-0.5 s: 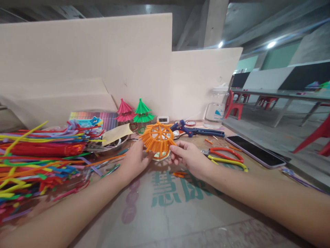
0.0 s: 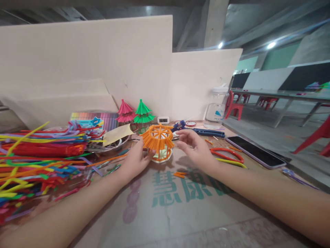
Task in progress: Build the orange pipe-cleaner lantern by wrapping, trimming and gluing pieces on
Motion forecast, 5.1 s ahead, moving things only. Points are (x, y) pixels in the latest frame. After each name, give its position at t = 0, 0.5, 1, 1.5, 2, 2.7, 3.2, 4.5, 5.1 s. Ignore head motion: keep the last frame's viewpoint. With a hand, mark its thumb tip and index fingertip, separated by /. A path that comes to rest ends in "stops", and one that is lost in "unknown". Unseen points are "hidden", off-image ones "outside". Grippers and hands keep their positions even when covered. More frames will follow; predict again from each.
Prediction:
left hand: (155, 151)/(154, 141) (157, 151)/(154, 141) (157, 152)/(155, 142) (157, 153)/(155, 141) (157, 153)/(155, 142) (158, 153)/(156, 142) (157, 152)/(155, 146) stops
right hand: (176, 143)/(176, 137) (173, 153)/(167, 144) (170, 152)/(171, 144) (171, 150)/(169, 144) (170, 153)/(166, 139) (170, 152)/(166, 140) (181, 136)/(185, 142) (192, 112)/(195, 124) (202, 120)/(200, 123)

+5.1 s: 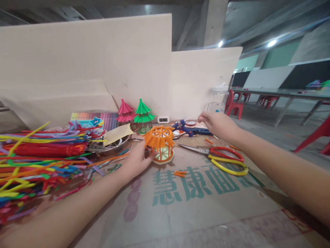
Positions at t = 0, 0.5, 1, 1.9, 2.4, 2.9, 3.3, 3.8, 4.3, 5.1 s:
blue hot glue gun: (181, 126) (181, 126) (181, 126) (181, 126) (181, 126) (180, 126) (192, 123) (190, 148) (190, 151) (194, 151)
right hand: (201, 119)/(199, 122) (205, 120)/(196, 121) (206, 119)/(195, 119) (201, 121)/(200, 120) (189, 134)/(188, 128) (181, 133)/(181, 128) (189, 129)/(187, 132) (187, 157)/(191, 155) (184, 160)/(191, 159) (185, 160)/(186, 152)

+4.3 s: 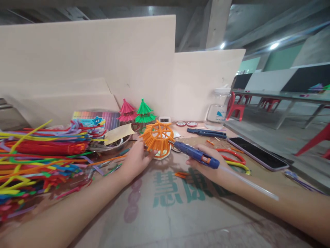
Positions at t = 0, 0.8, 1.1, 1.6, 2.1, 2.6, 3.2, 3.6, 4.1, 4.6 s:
right hand: (186, 161)/(192, 160) (186, 161)/(187, 153) (186, 161)/(186, 151) (186, 161)/(186, 149) (187, 161)/(186, 150) (187, 163)/(185, 150) (185, 164)/(185, 154) (187, 162)/(187, 151) stops

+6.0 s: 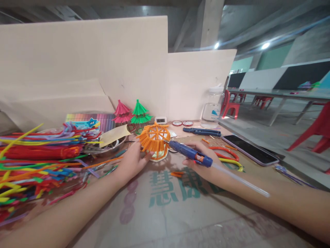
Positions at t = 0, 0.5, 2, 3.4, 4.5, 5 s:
blue hot glue gun: (190, 153) (189, 153) hidden (177, 126) stops
short orange pipe-cleaner piece: (178, 174) (178, 174) (178, 174) (177, 175) (170, 142) (169, 140)

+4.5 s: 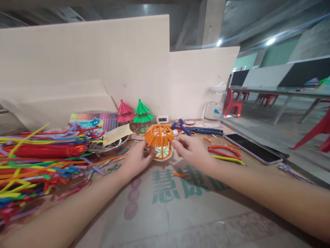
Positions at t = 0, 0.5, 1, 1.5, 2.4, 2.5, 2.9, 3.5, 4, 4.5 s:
right hand: (172, 142)/(176, 150) (172, 142)/(178, 150) (170, 147)/(170, 138) (170, 147)/(168, 138) (170, 149)/(168, 138) (170, 148)/(168, 138) (170, 148)/(169, 140) (170, 149)/(173, 147) (171, 150)/(173, 138) (172, 148)/(171, 134)

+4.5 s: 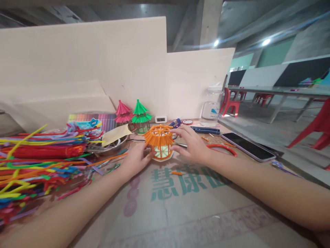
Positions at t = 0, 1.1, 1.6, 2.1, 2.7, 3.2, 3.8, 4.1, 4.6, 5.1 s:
orange pipe-cleaner lantern: (160, 143) (172, 140) (172, 141) (165, 137) stops
long orange pipe cleaner: (105, 161) (105, 161) (105, 161) (126, 144) (187, 153) (184, 149) (185, 145) (186, 143) (185, 140) (187, 134)
left hand: (155, 152)/(154, 148) (135, 145)/(136, 147) (121, 150)/(125, 153) (124, 144)/(124, 146) (165, 166)/(166, 168) (163, 162)/(165, 165) (162, 159)/(162, 165) (161, 159)/(161, 165) (160, 156)/(159, 163) (160, 154)/(159, 163)
right hand: (170, 147)/(169, 134) (180, 140)/(174, 137) (183, 146)/(186, 150) (180, 138)/(181, 141) (190, 149)/(182, 155) (195, 140)/(195, 140) (198, 133)/(201, 137) (203, 127)/(207, 135) (202, 127)/(203, 131) (214, 114)/(214, 120)

